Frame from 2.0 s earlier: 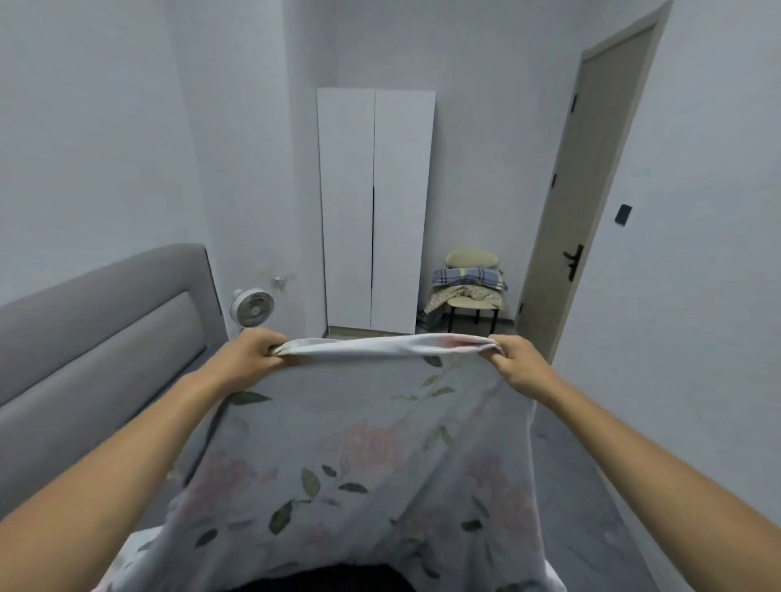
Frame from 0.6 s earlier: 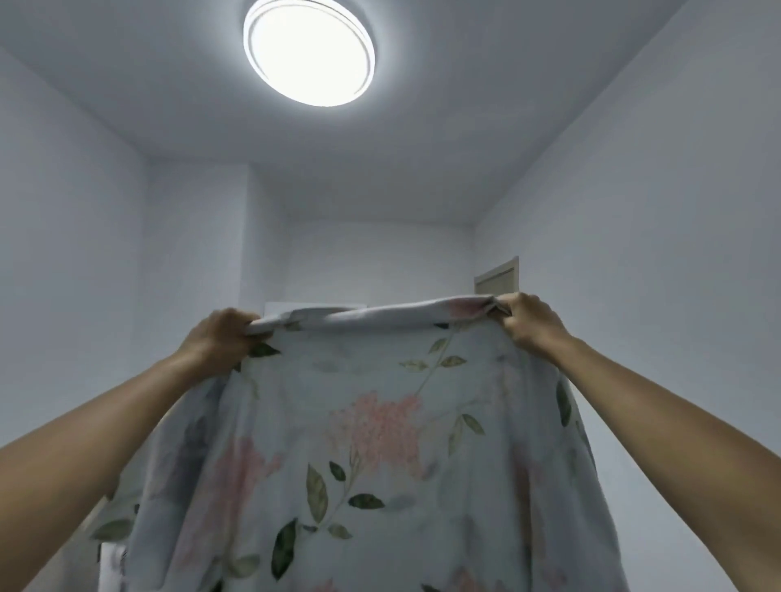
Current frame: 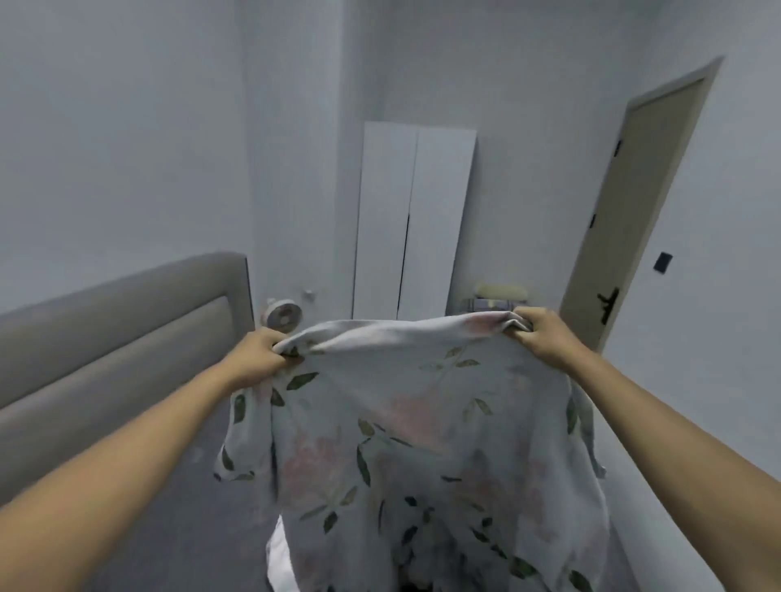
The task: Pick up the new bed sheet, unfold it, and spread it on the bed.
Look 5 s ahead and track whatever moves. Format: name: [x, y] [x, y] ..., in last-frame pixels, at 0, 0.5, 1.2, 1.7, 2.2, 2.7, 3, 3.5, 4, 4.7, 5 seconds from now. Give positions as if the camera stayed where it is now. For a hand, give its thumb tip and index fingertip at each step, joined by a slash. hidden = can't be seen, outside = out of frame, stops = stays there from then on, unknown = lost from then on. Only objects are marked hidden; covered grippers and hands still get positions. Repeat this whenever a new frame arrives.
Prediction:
white floral bed sheet: [421, 452] [290, 559] [186, 540] [208, 507] [204, 487] [200, 483] [217, 496] [222, 535] [231, 523] [140, 518] [125, 532]
left hand: [300, 366]/[283, 371] [139, 544]/[108, 556] [42, 533]/[24, 532] [65, 491]/[60, 485] [107, 489]/[102, 477] [138, 502]/[134, 498] [127, 503]/[118, 501] [101, 516]/[89, 532] [9, 524]/outside [8, 509]/[3, 518] [27, 540]/[20, 545]
right hand: [505, 334]/[514, 340] [353, 444]/[364, 442] [224, 446]/[225, 442] [223, 445]/[207, 438] [184, 464]/[178, 455] [149, 491]/[146, 485] [195, 490]/[185, 492] [219, 498]/[220, 501] [221, 435]/[231, 446] [176, 432]/[175, 438] [163, 441]/[162, 444]

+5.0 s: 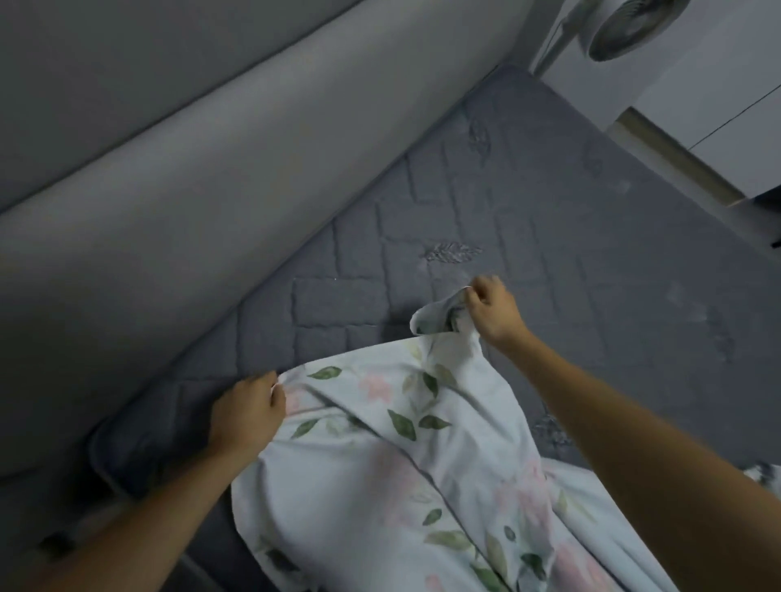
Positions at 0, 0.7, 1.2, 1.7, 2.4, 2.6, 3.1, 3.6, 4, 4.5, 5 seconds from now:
white floral bed sheet: [451, 500] [466, 496] [456, 454] [455, 458] [559, 513] [583, 508] [629, 525] [645, 532] [605, 513] outside outside
left hand: [274, 391]/[267, 400] [414, 361]/[404, 369] [329, 335]/[330, 336] [381, 373]/[379, 354] [558, 535]/[575, 502] outside/[601, 556] [597, 550]/[630, 549] [614, 441]/[626, 428] outside/[632, 567] outside outside
right hand: [471, 289]/[478, 303] [453, 323]/[456, 331] [498, 254]/[496, 258] [494, 321]/[497, 299] outside/[679, 570] outside outside outside outside outside outside

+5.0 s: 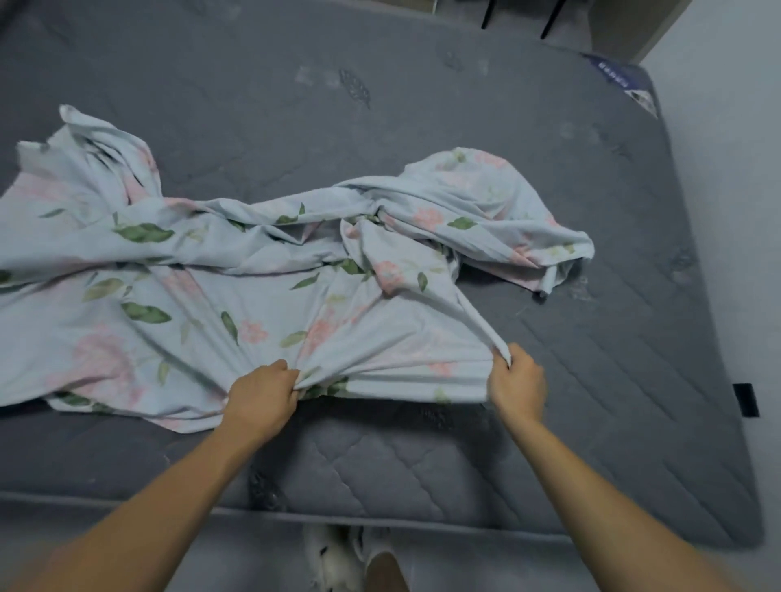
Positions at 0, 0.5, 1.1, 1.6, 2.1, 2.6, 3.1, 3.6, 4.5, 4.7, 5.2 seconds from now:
white floral bed sheet: [275, 287] [312, 293] [371, 282] [338, 229] [312, 255] [325, 269] [329, 272] [323, 271] [401, 268] [393, 275] [377, 278]
left hand: [294, 385]/[286, 389] [386, 367]/[367, 346] [434, 239]/[438, 207] [331, 107]/[320, 109] [413, 251]/[390, 239] [405, 319]/[398, 302] [388, 333]/[393, 327] [349, 335]/[350, 334] [479, 332]/[505, 318] [447, 337]/[457, 338] [402, 366]/[420, 364]
right hand: [499, 353]/[499, 371] [476, 357]/[479, 347] [494, 260]/[521, 226] [438, 102]/[436, 87] [441, 274]/[460, 268] [493, 284]/[490, 290] [452, 332]/[447, 331] [443, 341]/[445, 346] [506, 390]/[518, 385] [496, 372]/[501, 378] [487, 353]/[500, 372]

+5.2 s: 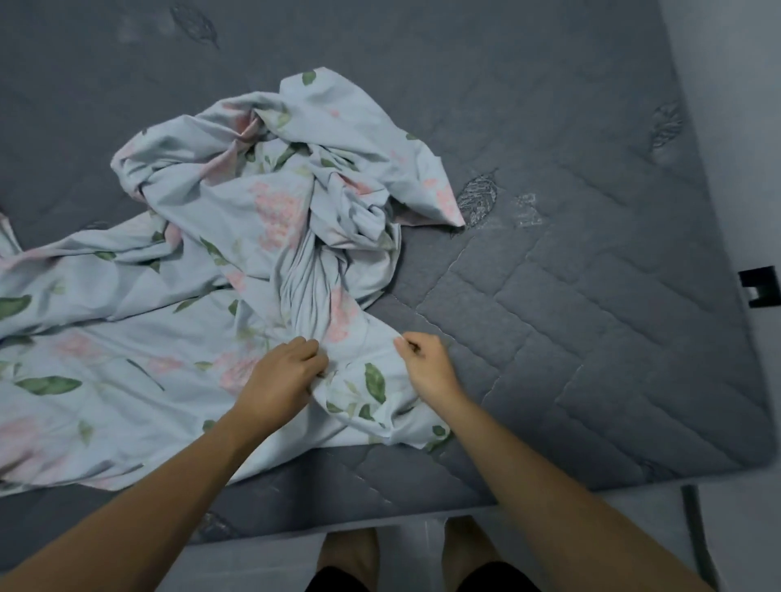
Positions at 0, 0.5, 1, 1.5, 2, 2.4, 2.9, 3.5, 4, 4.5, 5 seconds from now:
white floral bed sheet: [226, 299] [290, 271] [429, 279] [427, 280] [452, 264] [569, 269] [510, 321] [563, 273] [554, 270] [588, 239] [547, 253]
left hand: [293, 387]/[309, 382] [446, 297]/[455, 280] [578, 302]/[598, 283] [534, 326]/[550, 289] [563, 311]/[552, 294] [767, 309]/[760, 285] [605, 250]/[589, 254] [646, 165]/[650, 157] [586, 196]/[592, 139] [652, 69]/[647, 53] [582, 134]/[588, 82]
right hand: [398, 339]/[414, 360] [559, 312]/[554, 339] [686, 360]/[680, 375] [574, 367]/[578, 365] [597, 327]/[606, 334] outside [661, 261]/[652, 264] [718, 221]/[730, 232] [696, 200]/[684, 170] [778, 173]/[780, 177] [638, 144]/[646, 97]

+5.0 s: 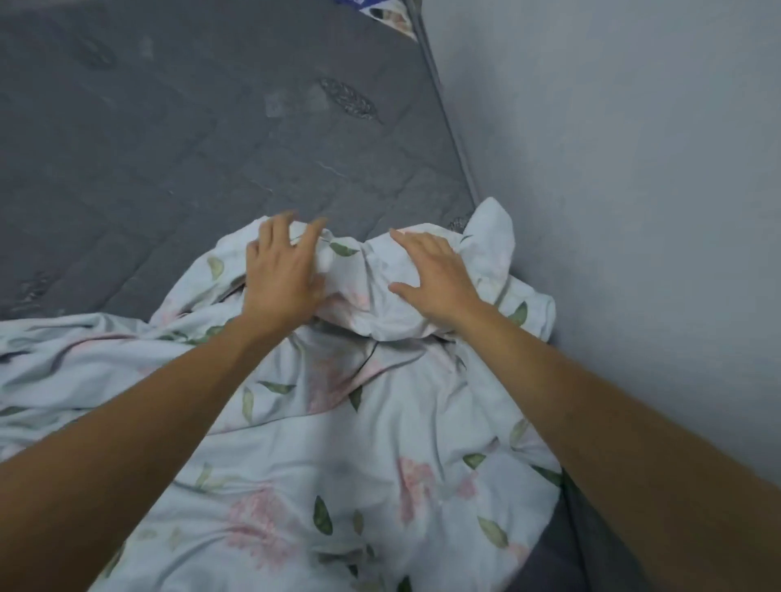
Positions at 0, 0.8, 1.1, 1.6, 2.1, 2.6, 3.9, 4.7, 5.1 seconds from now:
white floral bed sheet: [281, 427] [145, 517] [109, 545] [126, 546] [191, 497] [201, 489] [192, 504] [140, 545] [206, 504]
left hand: [322, 281]/[318, 228] [249, 520]/[241, 512] [141, 428]/[137, 420] [190, 520]/[210, 459] [268, 375]/[256, 349] [277, 354]/[263, 347] [351, 475]/[352, 397] [212, 379]/[200, 412] [306, 357]/[277, 314]
right hand: [392, 284]/[396, 235] [259, 424]/[244, 386] [282, 323]/[305, 329] [354, 415]/[371, 403] [325, 444]/[332, 421] [344, 462]/[359, 462] [403, 436]/[414, 395] [493, 405]/[495, 384] [393, 428]/[398, 361]

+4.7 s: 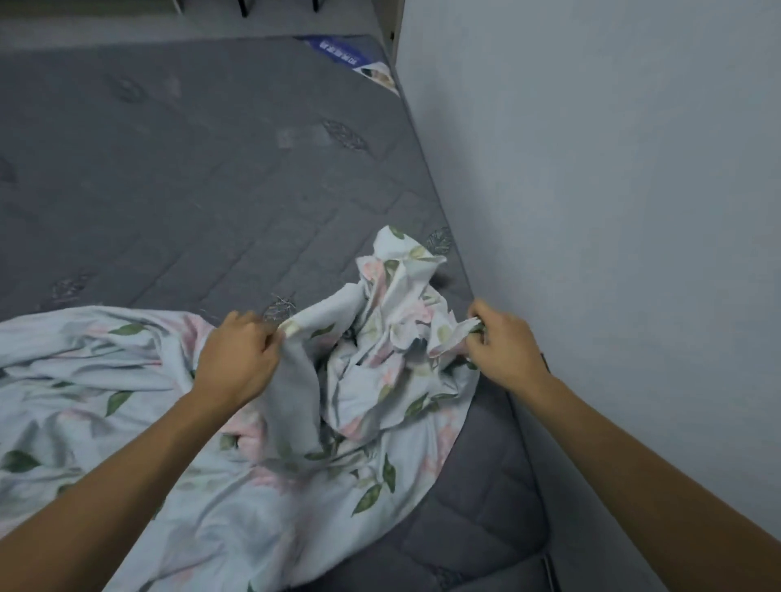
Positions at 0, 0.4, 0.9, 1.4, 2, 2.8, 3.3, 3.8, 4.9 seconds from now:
white floral bed sheet: [238, 433] [261, 431] [272, 414] [290, 419] [320, 409] [296, 413] [249, 403] [218, 407] [213, 440]
left hand: [278, 328]/[265, 354] [335, 321]/[310, 291] [289, 312]/[279, 334] [355, 354]/[341, 373] [408, 249]/[392, 252] [385, 270]/[369, 280] [384, 349]/[344, 342] [354, 412]/[323, 405] [305, 412]/[300, 392]
right hand: [471, 336]/[471, 327] [397, 377]/[398, 330] [514, 380]/[519, 379] [396, 317]/[390, 313] [540, 303]/[542, 313] [537, 316]/[556, 337] [444, 329]/[450, 336] [371, 334]/[365, 271] [409, 394]/[424, 410]

